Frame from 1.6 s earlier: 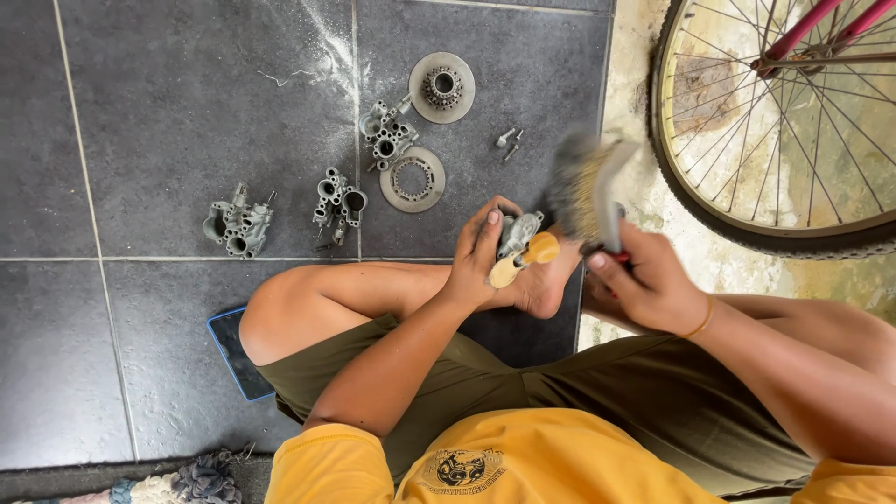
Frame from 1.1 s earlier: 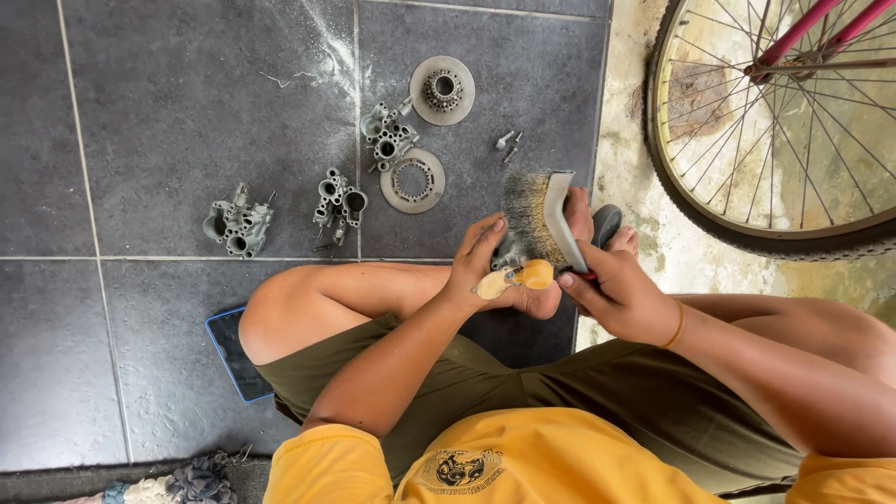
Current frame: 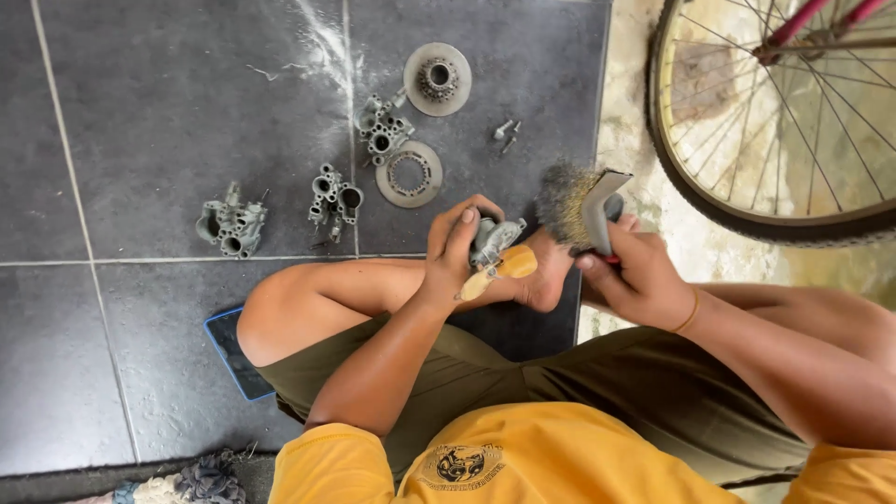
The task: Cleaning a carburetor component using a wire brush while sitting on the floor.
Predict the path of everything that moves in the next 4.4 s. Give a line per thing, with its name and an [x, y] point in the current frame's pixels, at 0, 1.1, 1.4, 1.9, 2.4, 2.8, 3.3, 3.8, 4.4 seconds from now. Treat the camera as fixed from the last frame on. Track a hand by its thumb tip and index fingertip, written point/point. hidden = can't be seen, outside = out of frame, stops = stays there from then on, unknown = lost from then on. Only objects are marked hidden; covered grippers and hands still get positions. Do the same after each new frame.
metal carburetor part with orange floats: [496, 252] [512, 264] [512, 258] [507, 238] [520, 270] [442, 234] [508, 256] [462, 219] [502, 249]
wire brush with red and black handle: [591, 217] [553, 238] [546, 247] [599, 208] [556, 236] [553, 230] [549, 243] [571, 190] [563, 210]
left hand: [471, 212]/[508, 230] [511, 242]/[508, 230] [504, 235]/[497, 214] [484, 204]/[514, 221] [518, 249]/[509, 224] [409, 194]/[454, 208] [472, 212]/[505, 238] [443, 185]/[472, 215] [489, 211]/[520, 228]
right hand: [583, 261]/[596, 268] [562, 270]/[572, 273] [563, 273]/[575, 284] [587, 251]/[604, 268] [562, 272]/[579, 290] [576, 263]/[594, 266] [559, 278]/[577, 288] [580, 248]/[575, 250] [576, 270]/[550, 269]

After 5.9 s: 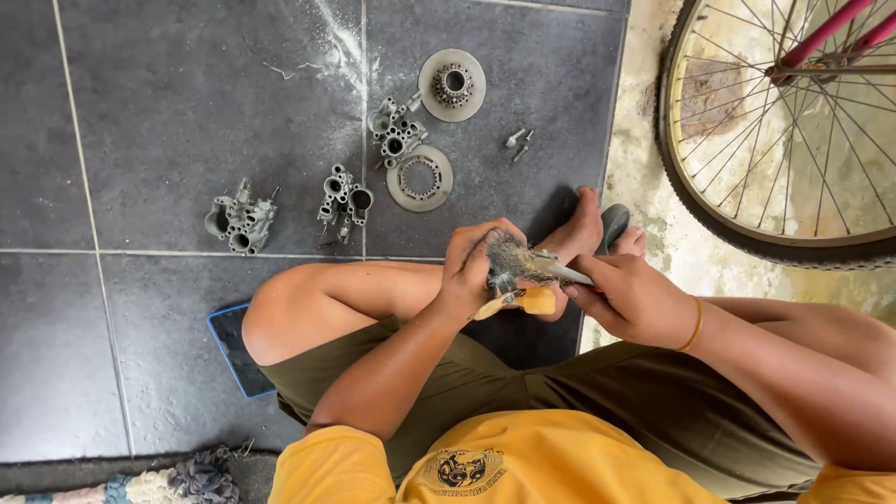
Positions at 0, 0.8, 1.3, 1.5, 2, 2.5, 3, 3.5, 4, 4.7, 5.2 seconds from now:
metal carburetor part with orange floats: [510, 286] [501, 260] [430, 214] [424, 208] [480, 239] [487, 237] [496, 226] [494, 221] [493, 234] [498, 238] [500, 243]
wire brush with red and black handle: [549, 267] [545, 252] [615, 172] [548, 229] [554, 237] [560, 240] [553, 223] [597, 179] [576, 228] [562, 250] [568, 252]
left hand: [503, 232]/[526, 251] [490, 214]/[516, 239] [397, 187]/[428, 193] [394, 173]/[432, 194] [462, 194]/[488, 218] [462, 194]/[491, 213] [453, 198]/[487, 209] [459, 196]/[487, 206] [470, 200]/[495, 214] [464, 204]/[497, 222] [477, 200]/[505, 222]
right hand: [572, 284]/[581, 292] [581, 272]/[587, 273] [639, 219]/[657, 214] [588, 240]/[596, 238] [597, 258]/[606, 265] [608, 259]/[617, 257] [596, 253]/[608, 250] [631, 220]/[646, 223] [618, 263]/[638, 263] [596, 278]/[607, 286] [607, 280]/[623, 294]

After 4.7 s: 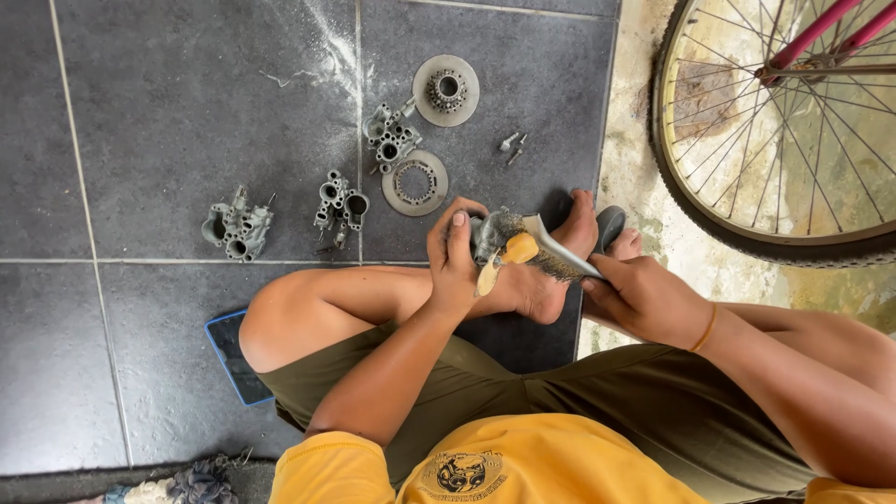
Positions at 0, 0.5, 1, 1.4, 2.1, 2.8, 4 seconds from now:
metal carburetor part with orange floats: [496, 244] [497, 248] [501, 239] [501, 230] [495, 228] [504, 233] [544, 276]
wire brush with red and black handle: [559, 255] [565, 257] [562, 229] [564, 242] [605, 177] [571, 203] [567, 234]
left hand: [461, 210]/[494, 228] [475, 206]/[502, 228] [471, 204]/[497, 211] [470, 198]/[493, 202] [469, 201]/[495, 212] [482, 204]/[509, 209] [517, 243]/[518, 223]
right hand: [593, 283]/[604, 291] [604, 285]/[620, 299] [609, 252]/[619, 254] [597, 267]/[611, 270] [634, 217]/[650, 224] [625, 220]/[630, 219] [584, 267]/[589, 290]

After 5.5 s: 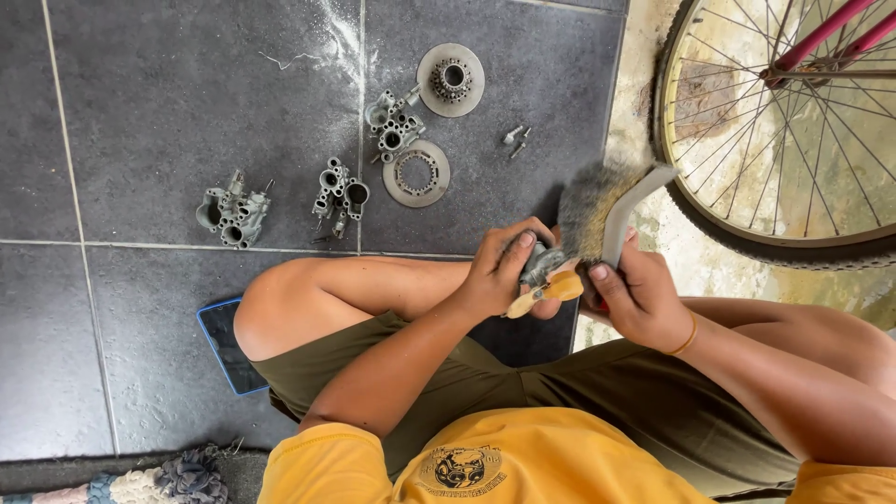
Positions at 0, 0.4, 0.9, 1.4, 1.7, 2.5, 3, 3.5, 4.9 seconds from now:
metal carburetor part with orange floats: [545, 273] [518, 268] [426, 216] [518, 273] [486, 241] [479, 243] [515, 266] [476, 226] [497, 264]
wire brush with red and black handle: [608, 220] [550, 245] [585, 220] [555, 235] [550, 230] [551, 234] [560, 227] [600, 175] [535, 258]
left hand: [538, 245]/[551, 245] [499, 228]/[510, 218] [391, 186]/[431, 195] [497, 232]/[502, 238] [463, 202]/[490, 204] [453, 215]/[483, 219] [514, 248]/[506, 218] [455, 190]/[493, 213] [466, 218]/[498, 233]
right hand: [603, 265]/[595, 291] [569, 279]/[573, 289] [612, 267]/[623, 267] [575, 273]/[584, 297] [587, 249]/[603, 251] [589, 258]/[594, 222] [585, 272]/[588, 293] [615, 231]/[629, 241] [564, 277]/[573, 286]

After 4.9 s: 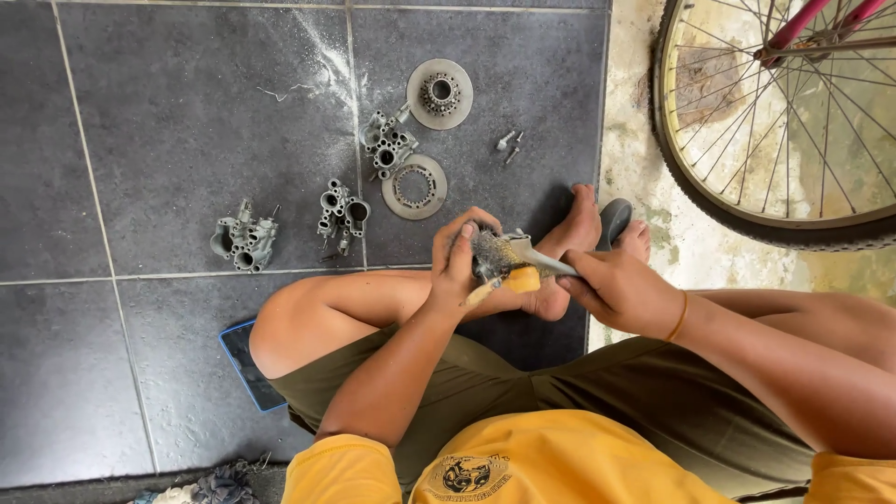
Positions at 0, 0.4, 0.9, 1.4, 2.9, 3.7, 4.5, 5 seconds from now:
metal carburetor part with orange floats: [498, 267] [479, 241] [458, 238] [523, 280] [482, 263] [520, 277] [488, 259] [491, 258]
wire brush with red and black handle: [538, 259] [584, 210] [539, 262] [552, 243] [617, 219] [562, 249] [572, 256] [575, 258]
left hand: [464, 225]/[499, 237] [451, 207]/[485, 219] [434, 205]/[473, 215] [499, 241]/[516, 232] [468, 237]/[485, 245] [513, 240]/[529, 258] [489, 225]/[490, 237] [492, 225]/[489, 237]
right hand: [567, 277]/[578, 285] [594, 254]/[605, 273] [569, 282]/[584, 292] [577, 280]/[583, 297] [638, 257]/[657, 261] [592, 271]/[599, 282] [644, 270]/[639, 243] [645, 272]/[646, 252]

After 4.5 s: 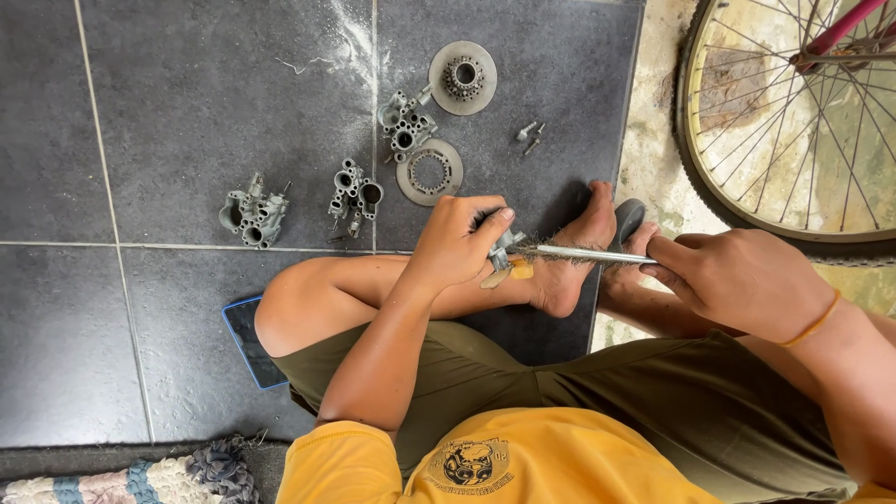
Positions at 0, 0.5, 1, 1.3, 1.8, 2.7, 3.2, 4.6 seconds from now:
metal carburetor part with orange floats: [504, 253] [506, 253] [503, 238] [509, 207] [531, 207] [544, 209] [538, 197] [482, 170]
wire brush with red and black handle: [588, 255] [591, 257] [591, 256] [607, 225] [583, 181] [554, 199] [595, 182] [596, 225]
left hand: [507, 219]/[507, 231] [509, 219]/[505, 231] [504, 208]/[496, 224] [501, 190]/[499, 189] [553, 218]/[528, 198] [556, 227]/[540, 213] [549, 219]/[527, 212] [492, 199]/[466, 174]
right hand: [662, 273]/[658, 245] [663, 275]/[665, 255] [655, 286]/[670, 270] [667, 274]/[674, 252] [605, 258]/[610, 235] [596, 246]/[603, 220] [607, 249]/[619, 226] [645, 283]/[651, 259]

